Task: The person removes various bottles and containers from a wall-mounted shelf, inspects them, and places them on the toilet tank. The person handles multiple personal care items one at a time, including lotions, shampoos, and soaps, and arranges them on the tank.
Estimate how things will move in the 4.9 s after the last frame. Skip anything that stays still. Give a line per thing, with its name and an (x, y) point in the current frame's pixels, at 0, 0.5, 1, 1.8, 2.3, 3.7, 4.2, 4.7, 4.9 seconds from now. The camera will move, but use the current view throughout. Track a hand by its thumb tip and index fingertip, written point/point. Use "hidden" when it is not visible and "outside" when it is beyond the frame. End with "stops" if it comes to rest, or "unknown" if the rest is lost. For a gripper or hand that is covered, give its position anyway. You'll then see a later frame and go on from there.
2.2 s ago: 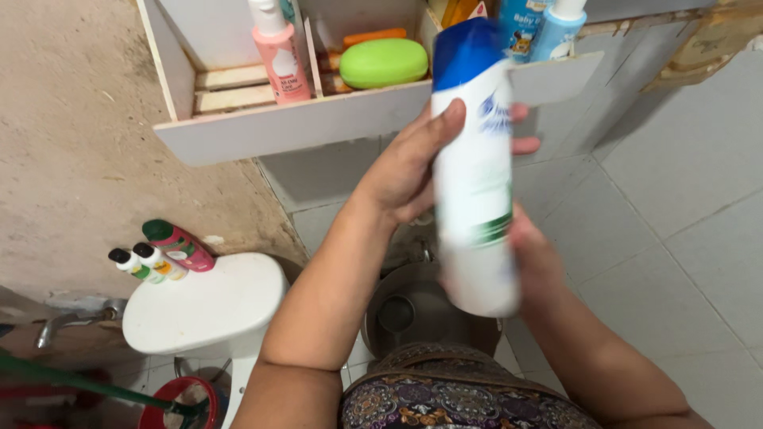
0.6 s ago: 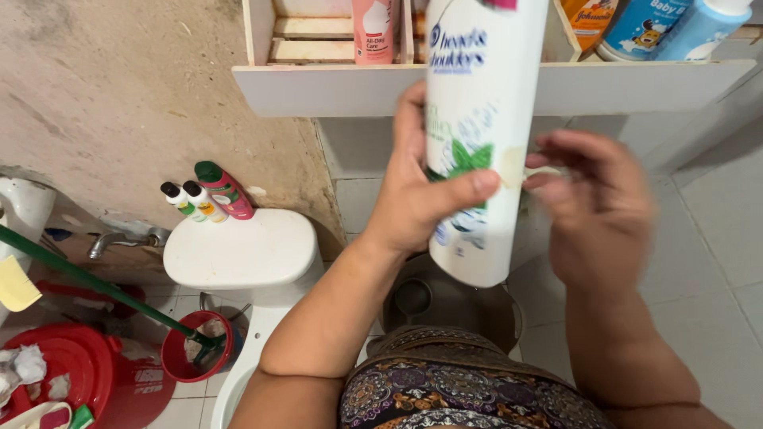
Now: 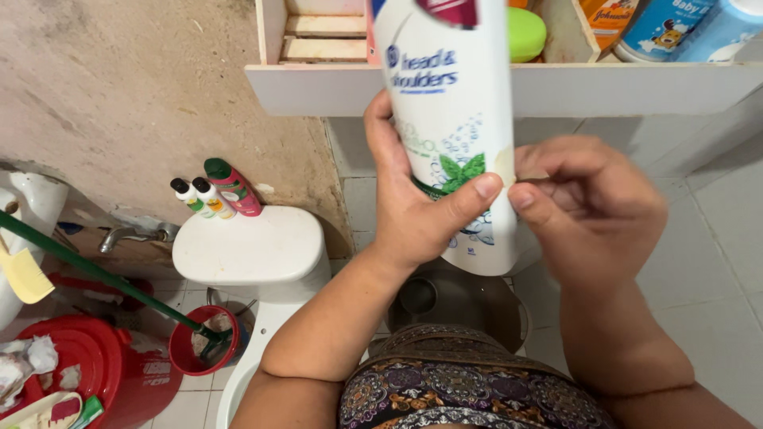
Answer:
white Head & Shoulders shampoo bottle with blue cap: (451, 107) (441, 115) (424, 114) (358, 146) (269, 178) (279, 175) (266, 185) stops
small pink bottle with white cap: (372, 42) (372, 42) (372, 42) (372, 42) (372, 42) (372, 42) (372, 42) (372, 42) outside
left hand: (488, 182)/(413, 93) (479, 182)/(399, 107) (467, 180)/(381, 109) (338, 184)/(313, 142) (300, 224)/(214, 178) (302, 205)/(280, 208) (241, 156)/(225, 150) (397, 19)/outside outside
right hand: (521, 189)/(535, 168) (516, 169)/(512, 172) (492, 183)/(496, 173) (410, 186)/(374, 168) (310, 247)/(291, 193) (275, 187)/(289, 178) (282, 169)/(290, 152) outside (459, 12)/outside

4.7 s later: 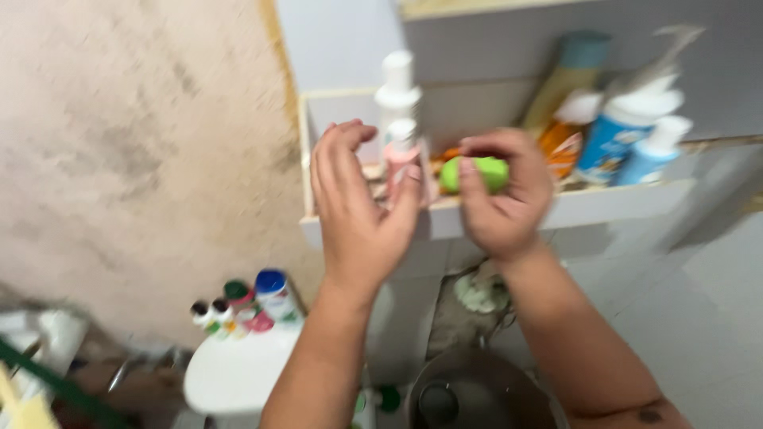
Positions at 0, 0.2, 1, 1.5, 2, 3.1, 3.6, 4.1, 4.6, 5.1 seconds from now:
small pink bottle with white cap: (402, 164) (404, 153) (448, 107) (460, 101) (456, 118) (460, 140) (490, 165) (458, 156) (408, 173) (416, 168)
left hand: (407, 175)/(366, 133) (439, 148)/(381, 101) (461, 94)/(451, 80) (435, 108)/(462, 83) (438, 116)/(464, 97) (448, 130)/(450, 102) (459, 144)/(452, 122) (452, 152)/(452, 111) (384, 143)/(427, 145) (394, 152)/(414, 148)
right hand: (465, 158)/(473, 144) (450, 163)/(460, 143) (463, 143)/(449, 122) (474, 142)/(462, 124) (469, 160)/(460, 137) (463, 211)/(502, 155) (559, 157)/(494, 176) (499, 211)/(540, 161) (440, 250)/(447, 220) (467, 238)/(470, 204)

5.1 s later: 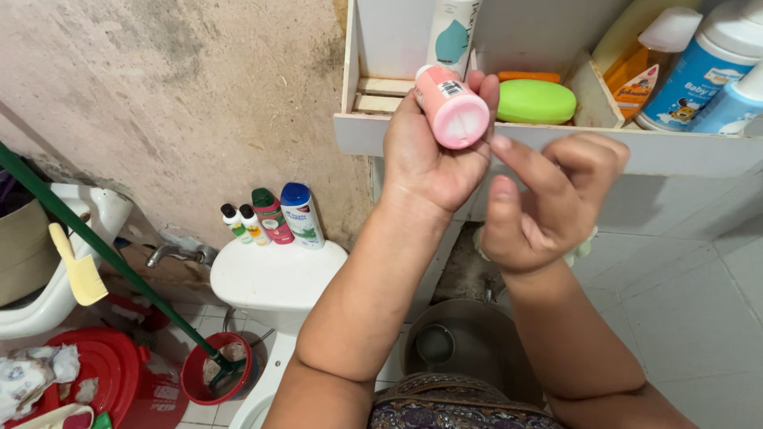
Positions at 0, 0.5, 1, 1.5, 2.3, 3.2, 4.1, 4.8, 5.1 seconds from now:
small pink bottle with white cap: (451, 105) (383, 149) (245, 239) (248, 234) (244, 240) stops
white Lactacyd bottle with teal drop label: (452, 36) (452, 36) (452, 36) (452, 36) (452, 36) (495, 41) (542, 89) (511, 76) (518, 130)
left hand: (429, 83)/(452, 80) (366, 113)/(372, 102) (253, 251)/(233, 234) (260, 238)/(245, 229) (254, 157)/(223, 142) (531, 28)/outside (492, 35)/(518, 63) (507, 54)/(525, 60) (521, 97)/(539, 93)
right hand: (490, 174)/(501, 137) (371, 183)/(399, 130) (266, 271)/(265, 231) (283, 272)/(281, 258) (299, 216)/(299, 180) (503, 131)/(533, 43) (605, 108)/(517, 148) (542, 145)/(503, 124) (473, 215)/(526, 159)

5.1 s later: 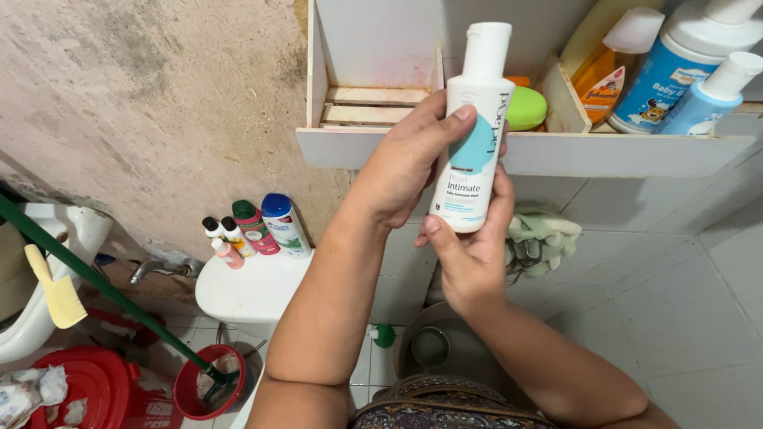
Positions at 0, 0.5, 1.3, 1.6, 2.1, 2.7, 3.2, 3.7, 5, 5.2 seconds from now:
white Lactacyd bottle with teal drop label: (472, 137) (460, 221) (462, 229) (471, 218) (442, 211) (269, 244) (258, 243) (255, 247) (242, 244) (242, 244)
small light blue bottle with white cap: (708, 100) (708, 100) (708, 100) (708, 100) (708, 100) (708, 100) (708, 100) (708, 100) (708, 100) (731, 68)
left hand: (467, 107)/(490, 100) (434, 197)/(512, 198) (473, 268)/(502, 228) (399, 140)/(503, 160) (333, 156)/(453, 139) (280, 267)/(252, 245) (259, 254)/(237, 244) (262, 260)/(238, 256) (739, 63)/(700, 29) (759, 74)/(705, 39)
right hand: (434, 221)/(484, 164) (541, 156)/(509, 113) (566, 181)/(499, 149) (489, 215)/(506, 108) (454, 191)/(462, 108) (276, 250)/(273, 205) (278, 271)/(277, 244) (281, 270)/(281, 243) outside outside

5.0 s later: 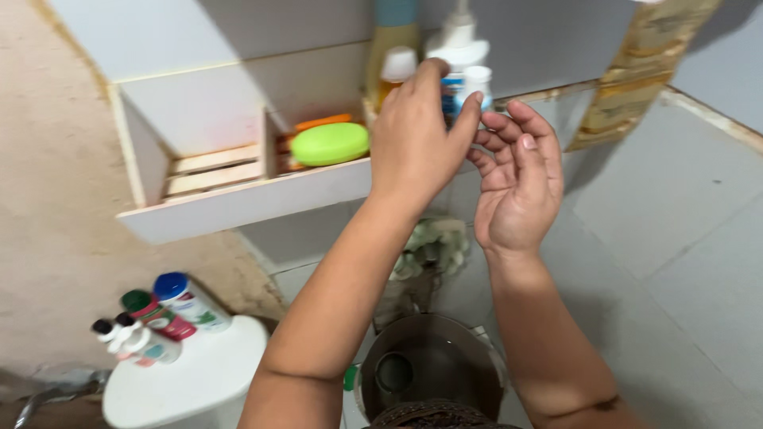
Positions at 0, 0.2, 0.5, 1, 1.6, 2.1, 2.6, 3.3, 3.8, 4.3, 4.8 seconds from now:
small light blue bottle with white cap: (472, 95) (477, 100) (412, 127) (348, 233) (293, 249) (321, 249) (294, 250) (310, 271) (321, 279) (333, 304) (304, 247)
left hand: (475, 98)/(445, 78) (496, 100)/(457, 82) (421, 104)/(403, 84) (270, 232)/(322, 181) (266, 228)/(301, 206) (295, 242)/(321, 227) (319, 261)/(288, 233) (324, 288)/(300, 249) (328, 303)/(314, 261) (339, 334)/(336, 285) (321, 259)/(299, 226)
right hand: (527, 137)/(515, 105) (556, 133)/(554, 109) (533, 170)/(535, 143) (399, 270)/(369, 177) (349, 288)/(303, 241) (330, 253)/(316, 231) (322, 254)/(316, 209) (300, 232)/(333, 243) (344, 264)/(372, 255) (366, 311)/(394, 272) (344, 333)/(380, 290)

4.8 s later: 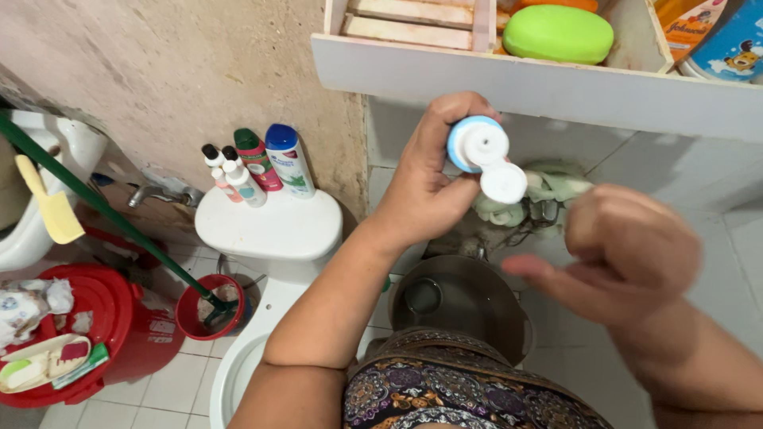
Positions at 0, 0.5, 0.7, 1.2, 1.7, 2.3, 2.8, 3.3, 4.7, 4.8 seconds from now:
small light blue bottle with white cap: (478, 147) (488, 165) (466, 175) (404, 172) (315, 176) (262, 177) (265, 179) stops
orange Johnson's baby shampoo bottle: (689, 26) (689, 26) (689, 26) hidden hidden hidden hidden hidden outside outside
left hand: (482, 168)/(488, 117) (506, 192)/(485, 150) (411, 171)/(466, 138) (347, 170)/(398, 136) (211, 181)/(252, 129) (246, 212)/(275, 203) (258, 196)/(285, 188) (250, 200)/(268, 193) outside outside
right hand: (499, 264)/(577, 237) (530, 99)/(449, 120) (499, 106)/(434, 122) (432, 112)/(389, 111) (326, 135)/(306, 144) (269, 178)/(264, 161) (272, 179)/(268, 163) (267, 171)/(268, 164) outside outside

